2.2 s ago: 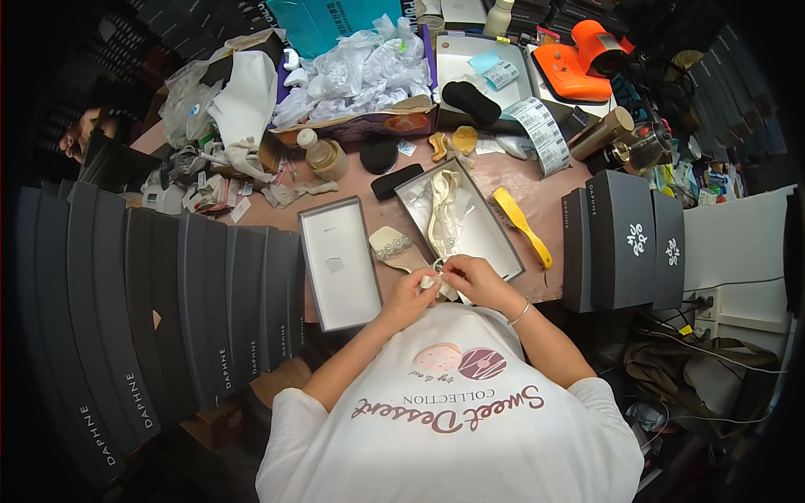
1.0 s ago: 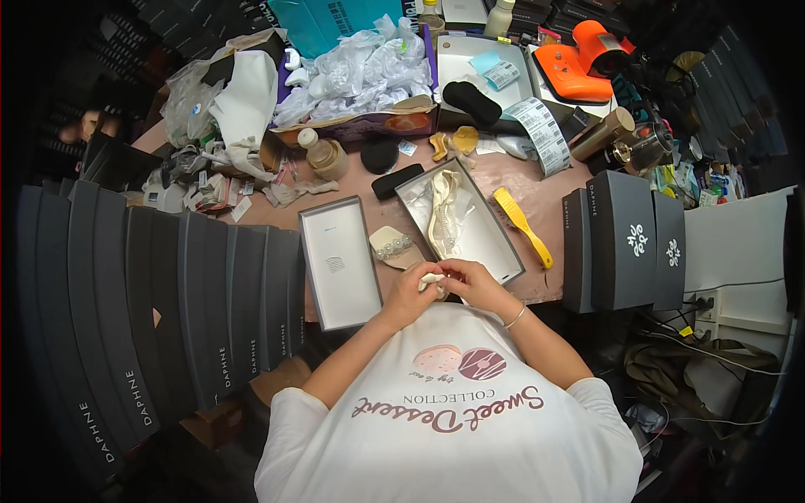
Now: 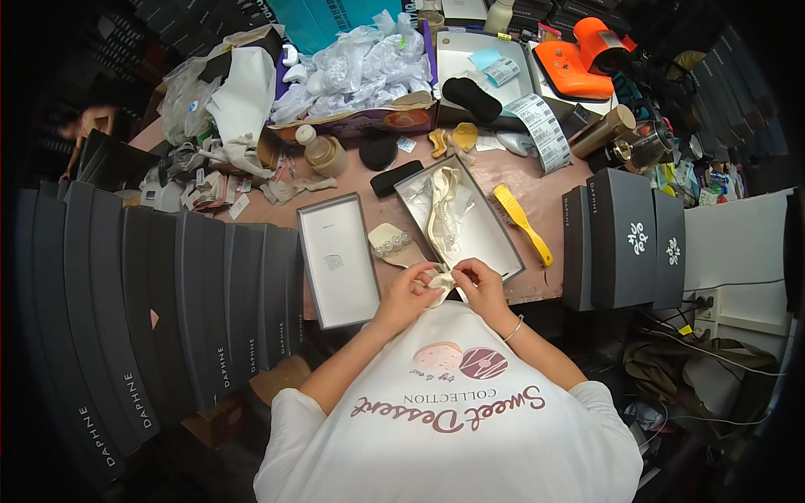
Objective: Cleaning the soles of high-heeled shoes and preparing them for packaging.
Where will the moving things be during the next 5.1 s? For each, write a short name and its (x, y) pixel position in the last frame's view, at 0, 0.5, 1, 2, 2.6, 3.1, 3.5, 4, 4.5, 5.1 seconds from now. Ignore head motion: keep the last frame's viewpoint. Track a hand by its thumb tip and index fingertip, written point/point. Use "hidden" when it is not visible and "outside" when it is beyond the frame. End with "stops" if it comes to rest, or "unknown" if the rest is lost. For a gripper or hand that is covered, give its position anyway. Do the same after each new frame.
cream high-heeled sandal with ribbon ties: (443, 211) (443, 211) (443, 211) (453, 228) (473, 237) (470, 238) (470, 237) (472, 234) stops
left hand: (437, 286)/(437, 275) (431, 290)/(427, 290) (423, 270)/(428, 270) (415, 231)/(437, 228) (481, 287)/(472, 269) (463, 305)/(458, 300) (464, 305)/(462, 300) (441, 301)/(438, 299) (462, 263)/(452, 257) (471, 260)/(474, 255)
right hand: (455, 274)/(455, 270) (478, 270)/(476, 271) (437, 302)/(431, 282) (464, 244)/(451, 232) (510, 277)/(505, 260) (491, 280)/(491, 261) (477, 273)/(478, 276) (542, 265)/(533, 268) (506, 308)/(499, 313) (500, 300)/(499, 314)

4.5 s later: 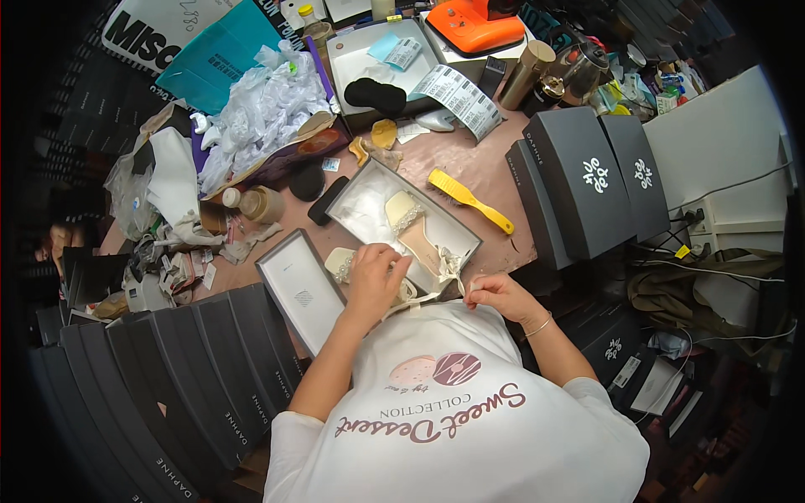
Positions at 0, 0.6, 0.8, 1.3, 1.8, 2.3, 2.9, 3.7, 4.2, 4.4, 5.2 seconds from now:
left hand: (411, 268)/(402, 263) (421, 259)/(423, 253) (420, 264)/(420, 252) (443, 272)/(432, 235) (451, 284)/(443, 248) (442, 276)/(425, 233) (449, 275)/(433, 229) (428, 272)/(419, 238) (420, 276)/(427, 250) (413, 274)/(417, 260) (421, 303)/(415, 287)
right hand: (470, 296)/(467, 303) (466, 288)/(471, 301) (456, 268)/(457, 282) (449, 260)/(447, 261) (455, 244)/(453, 244) (449, 281)/(447, 273) (459, 273)/(453, 270) (503, 318)/(504, 321) (431, 281)/(432, 267) (430, 270)/(433, 265) (440, 271)/(438, 281)

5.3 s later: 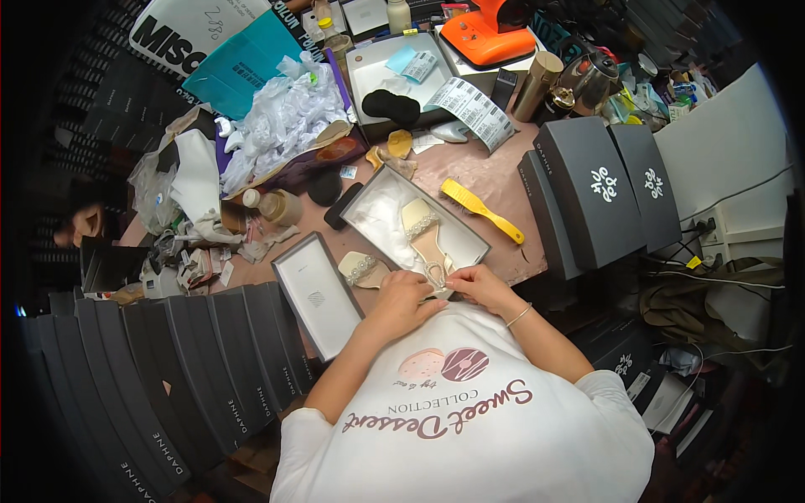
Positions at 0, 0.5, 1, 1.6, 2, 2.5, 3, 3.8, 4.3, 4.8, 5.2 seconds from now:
left hand: (438, 307)/(430, 290) (449, 283)/(446, 272) (446, 282)/(443, 271) (445, 279)/(438, 249) (440, 271)/(438, 252) (435, 272)/(439, 251) (435, 233)/(439, 215) (441, 254)/(454, 224) (448, 254)/(447, 219) (448, 269)/(450, 236) (446, 275)/(447, 246)
right hand: (447, 279)/(446, 288) (451, 270)/(452, 273) (459, 261)/(457, 266) (449, 270)/(449, 270) (447, 269)/(446, 268) (445, 284)/(450, 279) (492, 239)/(490, 247) (444, 268)/(449, 265) (453, 256)/(451, 258) stops

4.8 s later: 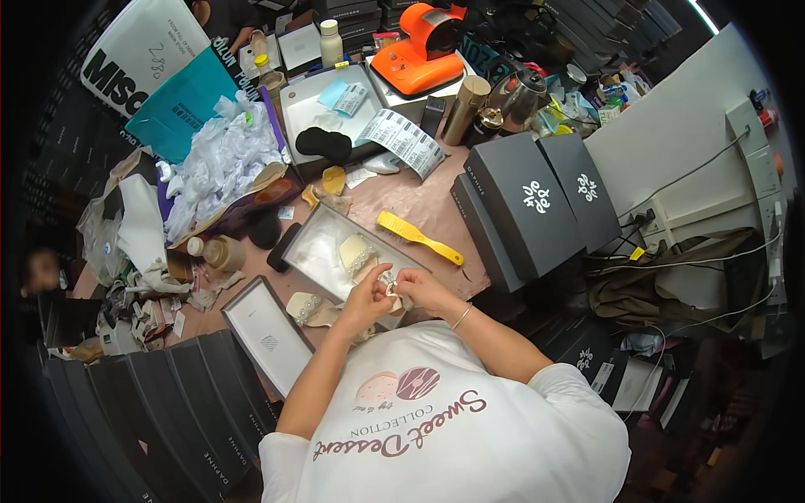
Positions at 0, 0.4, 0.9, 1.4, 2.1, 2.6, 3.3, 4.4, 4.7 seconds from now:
cream high-heeled sandal with ribbon ties: (369, 270) (367, 273) (366, 280) (366, 282) (364, 282) (368, 287) (370, 290) (363, 276) (360, 274)
left hand: (393, 299)/(390, 267) (392, 305)/(388, 277) (397, 304)/(379, 274) (396, 316)/(392, 281) (386, 320)/(377, 302) (408, 390)/(410, 388) (403, 340)/(389, 326) (372, 300)/(376, 299) (375, 297)/(379, 297)
right hand: (393, 287)/(396, 291) (392, 285)/(393, 290) (422, 306)/(426, 313) (393, 297)/(393, 301) (402, 316)/(404, 313) (447, 360)/(450, 361) (402, 312)/(401, 303) (385, 313)/(387, 307) (383, 306)/(384, 306)

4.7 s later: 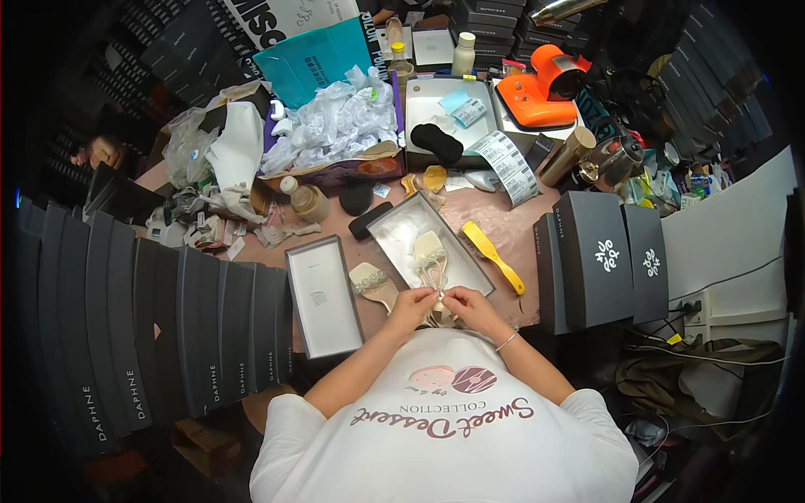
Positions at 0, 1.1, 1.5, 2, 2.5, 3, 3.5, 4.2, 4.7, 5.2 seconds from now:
cream high-heeled sandal with ribbon ties: (431, 268) (437, 272) (435, 272) (434, 274) (435, 275) (431, 274) (439, 275) (439, 280) (437, 288) (440, 289)
left hand: (437, 293)/(440, 295) (443, 314)/(440, 309) (435, 301)/(433, 299) (432, 310)/(429, 309) (445, 314)/(442, 306) (442, 305)/(443, 302) (438, 311)/(437, 307) (432, 394)/(433, 393) (444, 423)/(442, 418) (452, 345)/(444, 341)
right hand: (442, 303)/(442, 304) (449, 303)/(450, 295) (437, 307)/(442, 293) (445, 300)/(447, 284) (449, 304)/(447, 286) (445, 304)/(450, 280) (453, 310)/(459, 305) (478, 369)/(477, 365) (446, 400)/(446, 395) (447, 404)/(448, 400)

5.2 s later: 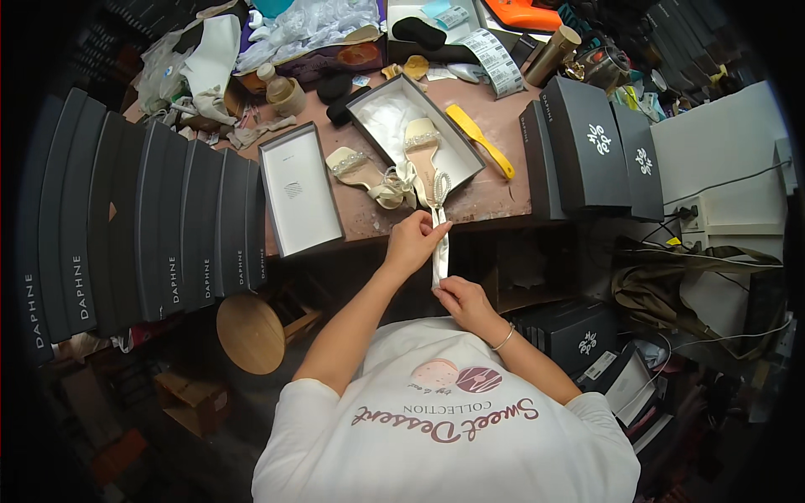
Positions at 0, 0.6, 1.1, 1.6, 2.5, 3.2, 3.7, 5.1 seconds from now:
cream high-heeled sandal with ribbon ties: (424, 161) (424, 152) (424, 145) (417, 145) (417, 141) (418, 144) (419, 144) (418, 157)
left hand: (439, 225)/(430, 224) (443, 213)/(436, 186) (442, 197)/(432, 187) (413, 174)/(415, 175) (422, 174)/(425, 177) (419, 176)/(417, 175) (409, 174)/(407, 176) (425, 235)/(430, 236)
right hand: (438, 294)/(438, 290) (457, 201)/(452, 185) (446, 181)/(446, 176) (417, 177)/(420, 168) (423, 185)/(418, 177) (427, 173)/(427, 172) (431, 173)/(429, 175) (439, 221)/(441, 214)

